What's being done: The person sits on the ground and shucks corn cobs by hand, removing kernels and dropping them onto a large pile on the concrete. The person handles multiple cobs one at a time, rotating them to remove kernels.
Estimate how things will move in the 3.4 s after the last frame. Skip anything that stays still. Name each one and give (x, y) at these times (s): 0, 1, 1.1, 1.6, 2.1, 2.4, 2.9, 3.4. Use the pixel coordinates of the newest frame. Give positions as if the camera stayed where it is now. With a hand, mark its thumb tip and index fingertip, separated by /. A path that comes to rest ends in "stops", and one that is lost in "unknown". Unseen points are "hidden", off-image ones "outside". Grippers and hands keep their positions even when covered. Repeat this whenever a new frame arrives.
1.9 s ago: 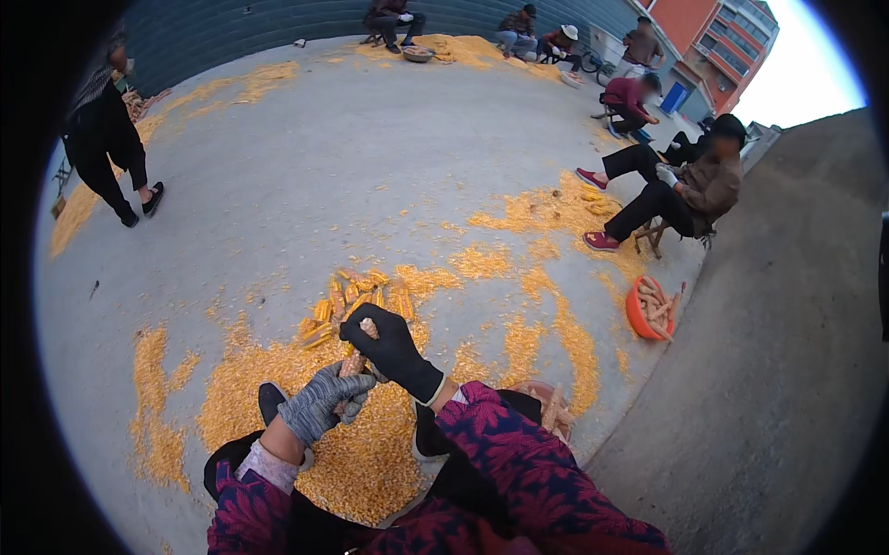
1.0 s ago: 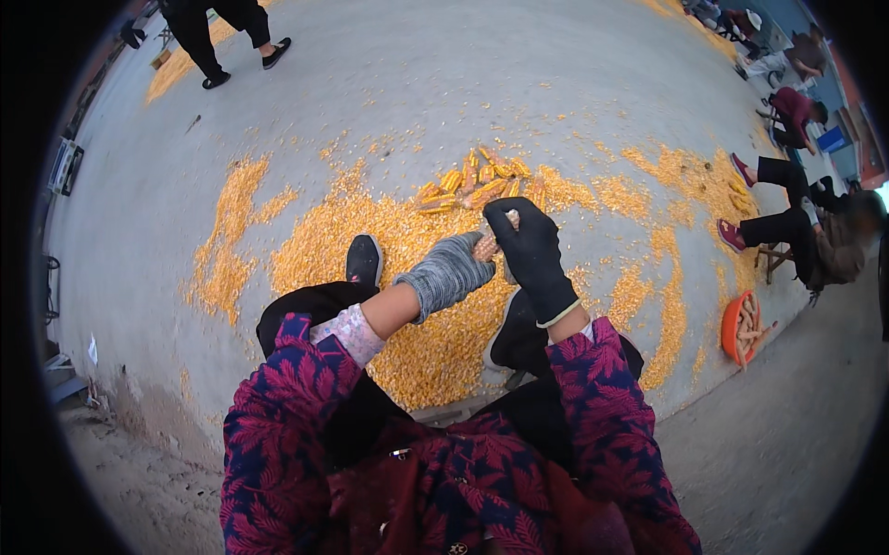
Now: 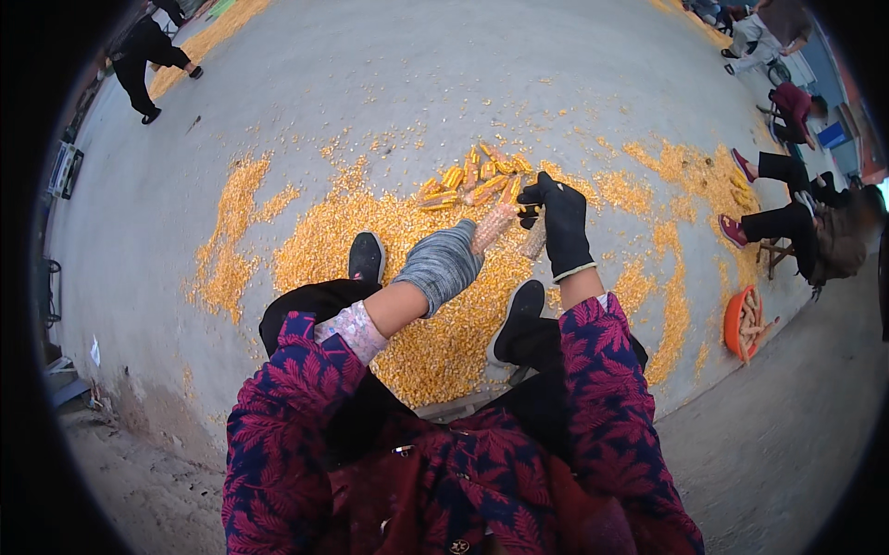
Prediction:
reddish stripped corn cob: (493, 226) (490, 194) (485, 210) (653, 343) (634, 394) (635, 374) hidden hidden
small pale bare cob: (535, 236) (538, 242) (530, 247) (660, 393) (631, 394) (618, 394) (585, 317) (540, 233)
left hand: (478, 252)/(465, 237) (503, 229)/(503, 229) (504, 239)/(499, 233) (490, 265)/(489, 262) (477, 283)/(478, 275) (476, 283)/(481, 274) (484, 293)/(486, 278) (471, 304)/(484, 278)
right hand: (542, 174)/(526, 190) (529, 185)/(517, 176) (513, 186)/(503, 187) (678, 354)/(678, 351) (645, 407)/(646, 408) (606, 403)/(618, 398) (609, 408)/(614, 407) (520, 214)/(530, 225)

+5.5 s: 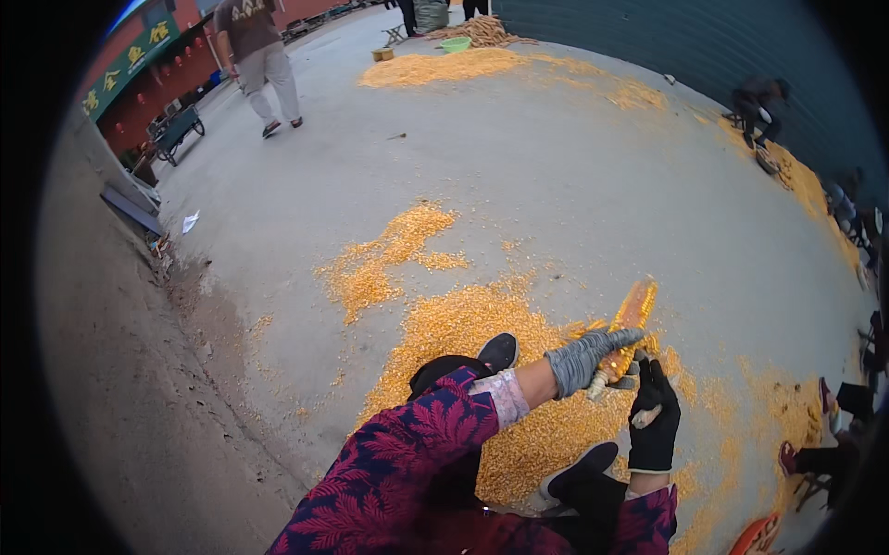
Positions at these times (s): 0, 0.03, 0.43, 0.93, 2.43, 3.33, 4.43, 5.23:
small pale bare cob: (646, 415) (658, 411) (708, 393) (666, 382) (678, 392) (656, 405) (661, 384) (685, 402)
long corn ear with white stalk: (625, 333) (621, 336) (595, 378) (619, 409) (580, 407) (568, 405) (580, 406) (588, 392)
left hand: (634, 332)/(637, 340) (633, 334)/(641, 345) (640, 377)/(641, 398) (607, 446)/(601, 420) (630, 435)/(624, 436) (629, 423)/(623, 422) (629, 417)/(619, 398) (629, 391)/(629, 393)
right hand: (652, 386)/(643, 368) (677, 377)/(667, 355) (695, 382)/(709, 352) (653, 371)/(645, 383) (680, 373)/(667, 366) (645, 390)/(648, 393) (655, 370)/(648, 381) (690, 374)/(682, 369)

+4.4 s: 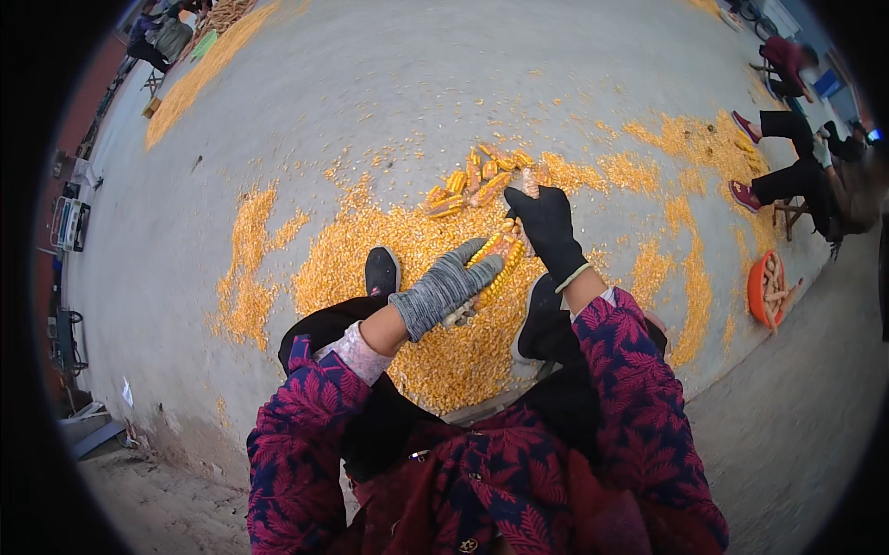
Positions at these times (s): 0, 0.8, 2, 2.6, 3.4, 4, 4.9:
small pale bare cob: (528, 201) (565, 205) (532, 239) (512, 223) (543, 224) (530, 189) (499, 215)
long corn ear with white stalk: (492, 264) (491, 246) (474, 292) (485, 273) (485, 268) (481, 256) (473, 273)
left hand: (501, 261)/(488, 244) (473, 237)/(488, 235) (502, 274)/(481, 297) (505, 279)/(494, 273) (497, 270)/(517, 281) (474, 291)/(457, 258) (468, 304)/(448, 267)
right hand: (508, 192)/(513, 206) (547, 173)/(535, 173) (500, 239)/(490, 224) (492, 211)/(481, 212) (516, 215)/(504, 189) (504, 183)/(499, 195) (483, 219)/(495, 216)

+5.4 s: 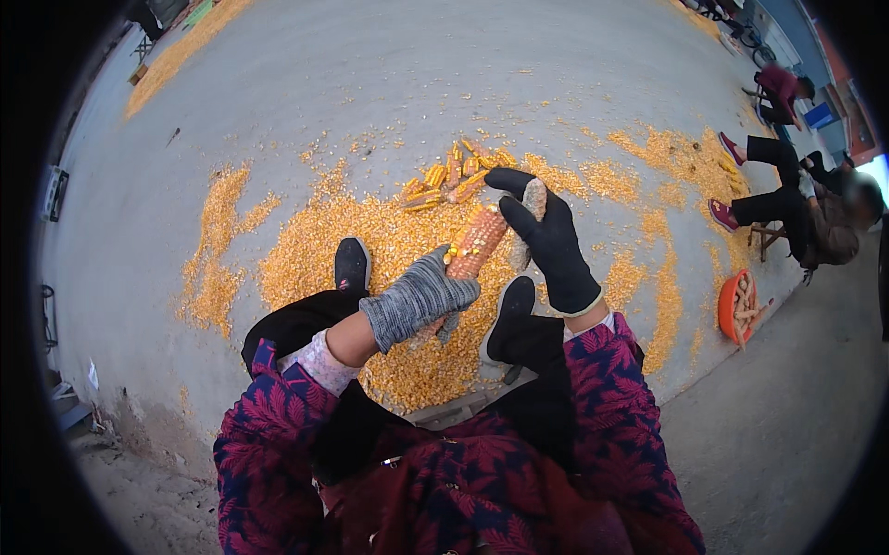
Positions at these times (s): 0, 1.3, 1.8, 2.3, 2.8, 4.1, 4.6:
small pale bare cob: (528, 222) (515, 221) (517, 236) (532, 225) (513, 226) (482, 239) (479, 263)
long corn ear with white stalk: (468, 257) (468, 232) (471, 256) (479, 250) (477, 254) (455, 263) (450, 300)
left hand: (477, 289)/(454, 259) (469, 266)/(452, 213) (481, 294)/(464, 298) (455, 273)/(446, 251) (454, 264)/(446, 254) (468, 286)/(451, 281) (487, 298)/(477, 287)
right hand: (503, 204)/(498, 181) (490, 205)/(505, 168) (482, 231)/(484, 201) (518, 194)/(504, 197) (489, 210)/(507, 223) (459, 226)/(472, 233) (452, 255)/(456, 241)

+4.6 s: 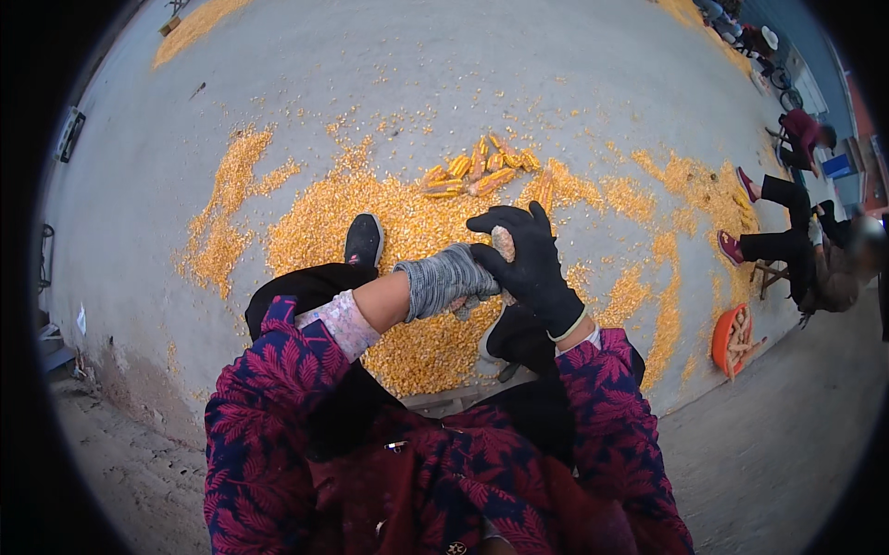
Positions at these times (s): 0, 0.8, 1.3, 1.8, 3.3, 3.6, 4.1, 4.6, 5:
small pale bare cob: (504, 255) (522, 243) (552, 227) (495, 244) (574, 238) (651, 333) (580, 426) (601, 378) (595, 354)
long corn ear with white stalk: (469, 289) (485, 255) (505, 247) (482, 266) (516, 227) (645, 275) (594, 380) (591, 358) hidden
left hand: (506, 292)/(496, 279) (483, 267)/(468, 257) (482, 262)/(476, 249) (478, 278)/(469, 272) (488, 241)/(476, 217) (494, 228)/(483, 218) (458, 279)/(457, 256) (462, 282)/(462, 259) (463, 286)/(469, 263)
right hand: (479, 244)/(484, 230) (494, 229)/(500, 232) (553, 180)/(537, 195) (476, 222)/(486, 236) (553, 248)/(568, 233) (652, 308)/(645, 301) (590, 406)/(586, 402) (593, 373)/(604, 374) (589, 353)/(602, 349)

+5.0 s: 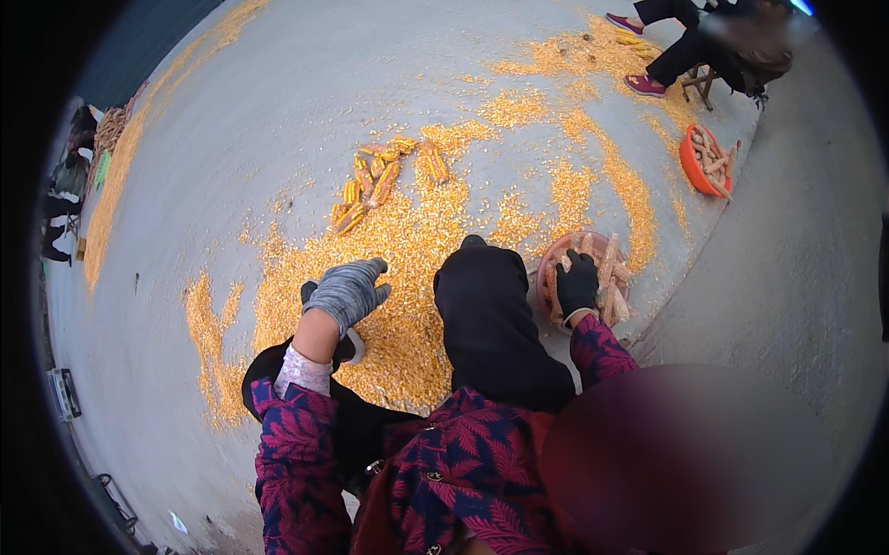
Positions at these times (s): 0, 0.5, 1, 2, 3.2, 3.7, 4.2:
small pale bare cob: (565, 262) (505, 230) (452, 204) (381, 171) (364, 207) (378, 195) (400, 193)
partly shelled yellow corn ear: (433, 162) (433, 162) (426, 175) (367, 230) (353, 253) (367, 239) (365, 227)
left hand: (385, 288)/(380, 266) (383, 321)/(375, 295) (379, 309)/(372, 275) (403, 261)/(398, 249) (371, 254)/(383, 255) (390, 263)/(373, 226) (387, 259)/(358, 222)
right hand: (559, 265)/(569, 254) (452, 168)/(467, 168) (437, 185)/(439, 191) (359, 172)/(362, 179) (344, 214)/(336, 202) (352, 202)/(366, 198) (368, 172)/(369, 181)

